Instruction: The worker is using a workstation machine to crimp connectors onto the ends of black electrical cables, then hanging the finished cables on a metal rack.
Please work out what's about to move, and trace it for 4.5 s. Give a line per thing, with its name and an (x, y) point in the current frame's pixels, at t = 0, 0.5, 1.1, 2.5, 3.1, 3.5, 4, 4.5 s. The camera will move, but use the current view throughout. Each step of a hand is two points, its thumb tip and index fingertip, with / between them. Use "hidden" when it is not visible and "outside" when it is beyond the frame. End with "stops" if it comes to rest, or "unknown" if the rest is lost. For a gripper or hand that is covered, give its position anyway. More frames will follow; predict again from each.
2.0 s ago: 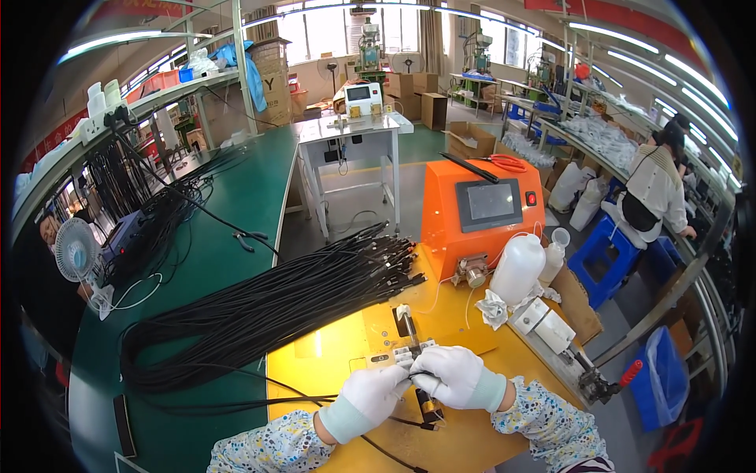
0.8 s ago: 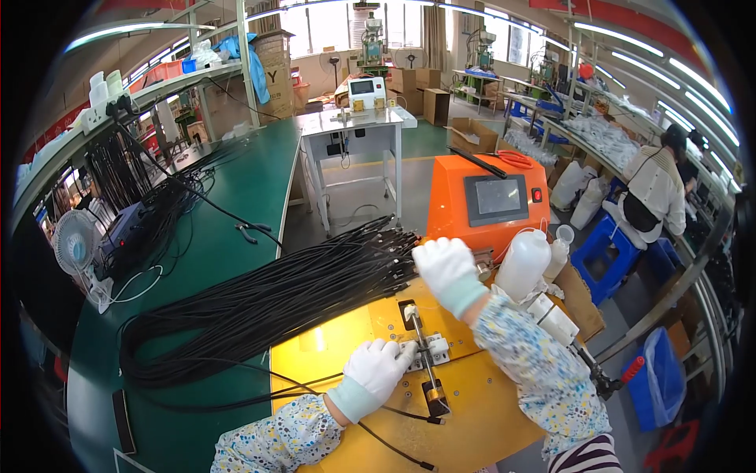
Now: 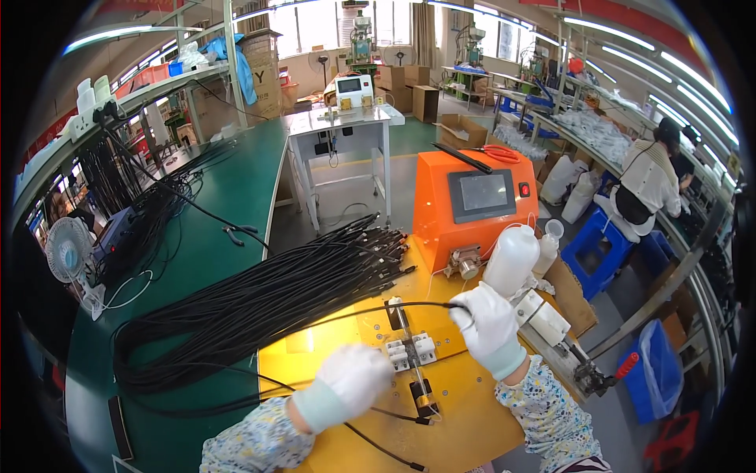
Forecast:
black cable with connectors: (283, 388) (354, 440) (354, 440) hidden hidden hidden hidden hidden
black cable with connectors: (319, 323) (326, 316) (330, 313) hidden hidden hidden hidden hidden
black cable with connectors: hidden hidden hidden (293, 364) (299, 363) (292, 366) (291, 361) (382, 421)
black cable with connectors: hidden hidden hidden (322, 348) (323, 335) (307, 345) (309, 344) (295, 384)
left hand: (384, 389)/(394, 378) (383, 364)/(398, 346) (386, 365)/(400, 345) (379, 368)/(397, 348) (383, 367)/(402, 347) (382, 367)/(398, 347) (379, 372)/(385, 352) (405, 372)/(406, 357)
right hand: (452, 317)/(454, 306) (415, 350)/(419, 345) (365, 297)/(365, 295) (418, 348)/(416, 343) (370, 298)/(372, 295) (403, 312)/(401, 306) (414, 314)/(412, 308) (423, 362)/(418, 354)

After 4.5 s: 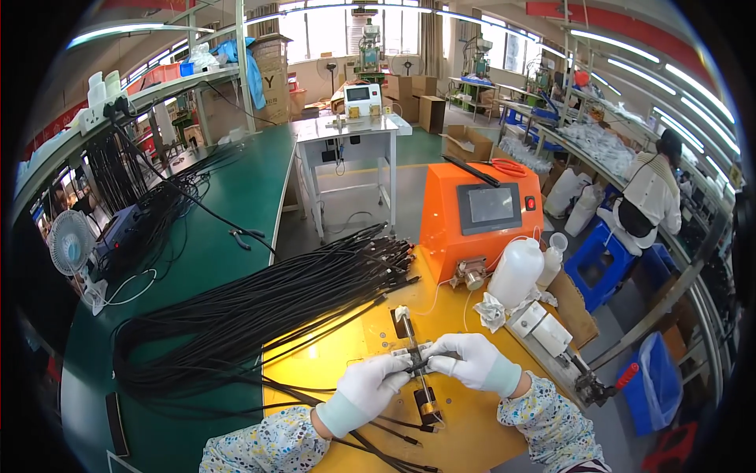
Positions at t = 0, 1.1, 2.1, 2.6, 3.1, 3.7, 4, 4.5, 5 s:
black cable with connectors: (319, 337) (319, 337) (319, 337) (325, 321) (322, 345) (320, 356) (302, 383) (303, 376) (304, 374)
left hand: (410, 379)/(412, 364) (404, 373)/(410, 366) (388, 373)/(405, 351) unknown
right hand: (428, 370)/(423, 362) (426, 360)/(422, 360) (429, 355)/(426, 349) (385, 298)/(383, 296) (411, 317)/(406, 311) (413, 336)/(415, 329) (417, 379)/(420, 369) (425, 357)/(426, 349) (424, 359)/(426, 353)

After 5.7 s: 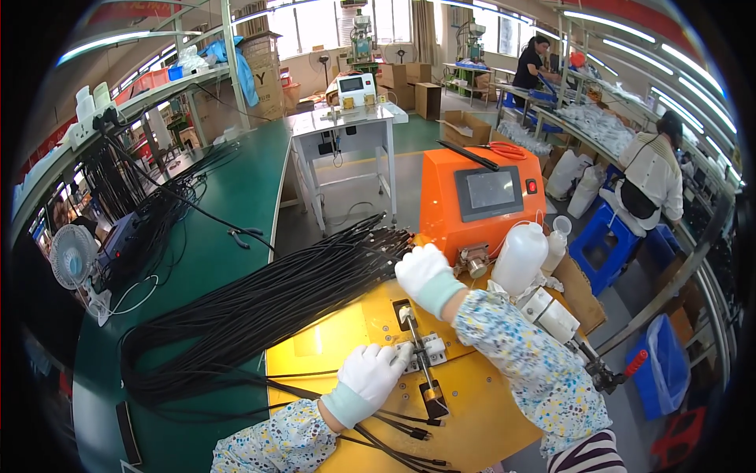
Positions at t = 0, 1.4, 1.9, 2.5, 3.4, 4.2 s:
black cable with connectors: (343, 300) (305, 363) (306, 347) (304, 346) hidden hidden
black cable with connectors: hidden (330, 336) (330, 336) (320, 340) (304, 375) (307, 383)
left hand: (394, 369)/(412, 347) (405, 380)/(411, 367) (390, 369)/(405, 348) (389, 371)/(405, 348) (407, 372)/(414, 351) (408, 365)/(409, 354)
right hand: (411, 279)/(411, 277) (419, 374)/(422, 367) (418, 329)/(421, 326) (404, 312)/(401, 308) (433, 351)/(432, 347) (420, 364)/(417, 353)

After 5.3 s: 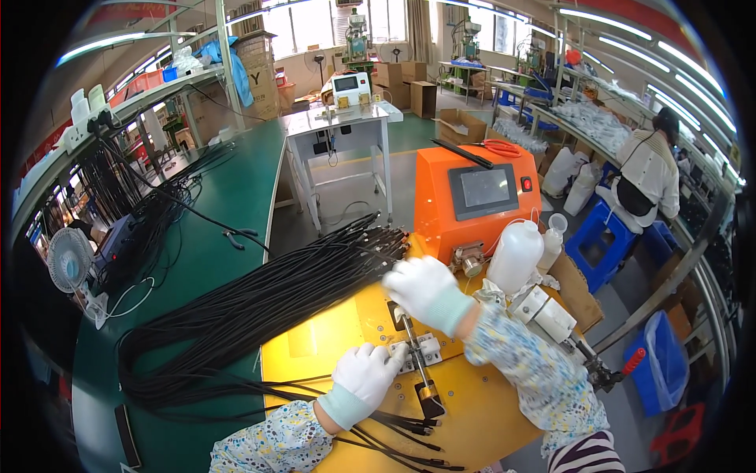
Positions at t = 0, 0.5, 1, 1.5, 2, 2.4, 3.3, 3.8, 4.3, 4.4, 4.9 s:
black cable with connectors: hidden (322, 293) (316, 342) (298, 376) (300, 358) (301, 351) (303, 337) hidden hidden hidden hidden
black cable with connectors: hidden hidden hidden hidden hidden (341, 296) (334, 325) (300, 364) (299, 365) (300, 362) (302, 351)
left hand: (388, 370)/(403, 348) (391, 368)/(407, 346) (389, 363)/(393, 346) (404, 366)/(404, 356) (393, 366)/(405, 346) unknown
right hand: (392, 295)/(394, 291) (381, 270)/(380, 265) (426, 314)/(431, 305) (431, 350)/(429, 350) (428, 346)/(430, 343) (396, 276)/(398, 275) (442, 308)/(443, 302) (424, 371)/(428, 362) (422, 365)/(424, 357) (430, 357)/(431, 351) (409, 311)/(412, 307)

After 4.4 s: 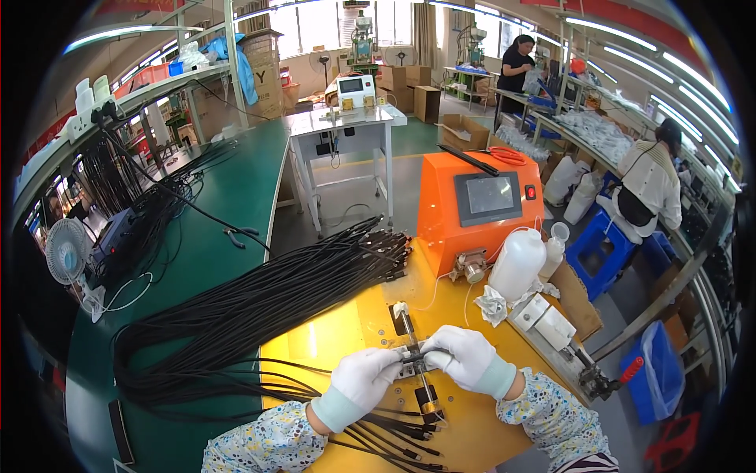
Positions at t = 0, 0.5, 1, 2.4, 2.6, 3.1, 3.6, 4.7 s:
black cable with connectors: hidden hidden (320, 291) (313, 343) (314, 343) (315, 343) (313, 337) (309, 321)
black cable with connectors: hidden hidden hidden (334, 329) (334, 329) (334, 329) (334, 329) (321, 338)
left hand: (398, 369)/(402, 357) (385, 374)/(402, 353) (384, 374)/(404, 353) (400, 379)/(404, 366) (406, 380)/(409, 369) (401, 373)/(408, 356) (386, 375)/(401, 352) (384, 366)/(393, 346)
right hand: (425, 362)/(427, 356) (405, 316)/(408, 312) (377, 269)/(375, 268) (423, 370)/(422, 362) (419, 374)/(417, 364) (416, 367)/(417, 358) (409, 326)/(414, 324) (417, 323)/(410, 313)

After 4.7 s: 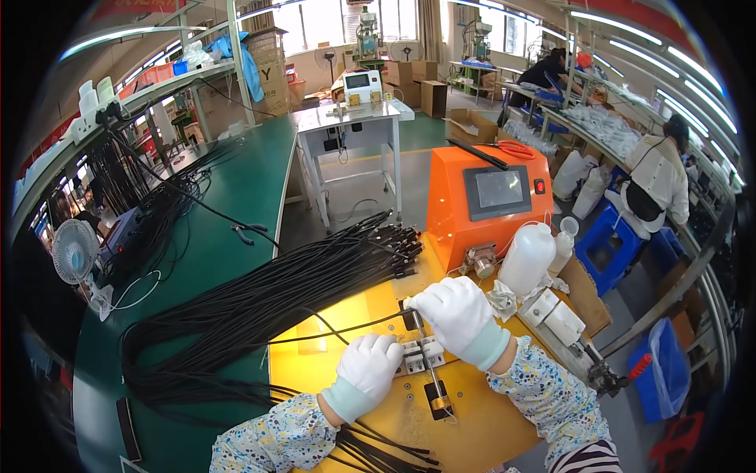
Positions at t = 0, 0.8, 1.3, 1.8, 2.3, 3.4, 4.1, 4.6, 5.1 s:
black cable with connectors: (319, 317) (307, 362) stops
black cable with connectors: (331, 333) (306, 378) (307, 378) (307, 371) (308, 369) (300, 370) hidden hidden hidden
black cable with connectors: hidden hidden hidden hidden (351, 285) (339, 324) (341, 321) (339, 319) (338, 313)
black cable with connectors: hidden hidden hidden hidden hidden hidden (354, 303) (348, 303) (342, 323)
left hand: (394, 362)/(403, 341) (411, 376)/(413, 366) (405, 365)/(414, 346) (401, 366)/(416, 344) (403, 367)/(418, 344) (401, 382)/(411, 360) (397, 368)/(413, 346) (397, 368)/(413, 348) (394, 363)/(403, 342)
right hand: (427, 318)/(420, 308) (426, 371)/(426, 362) (435, 353)/(436, 346) (434, 353)/(437, 347) (419, 262)/(420, 262) (450, 328)/(454, 321) (433, 334)/(434, 332) (413, 279)/(413, 280) (432, 297)/(439, 289)

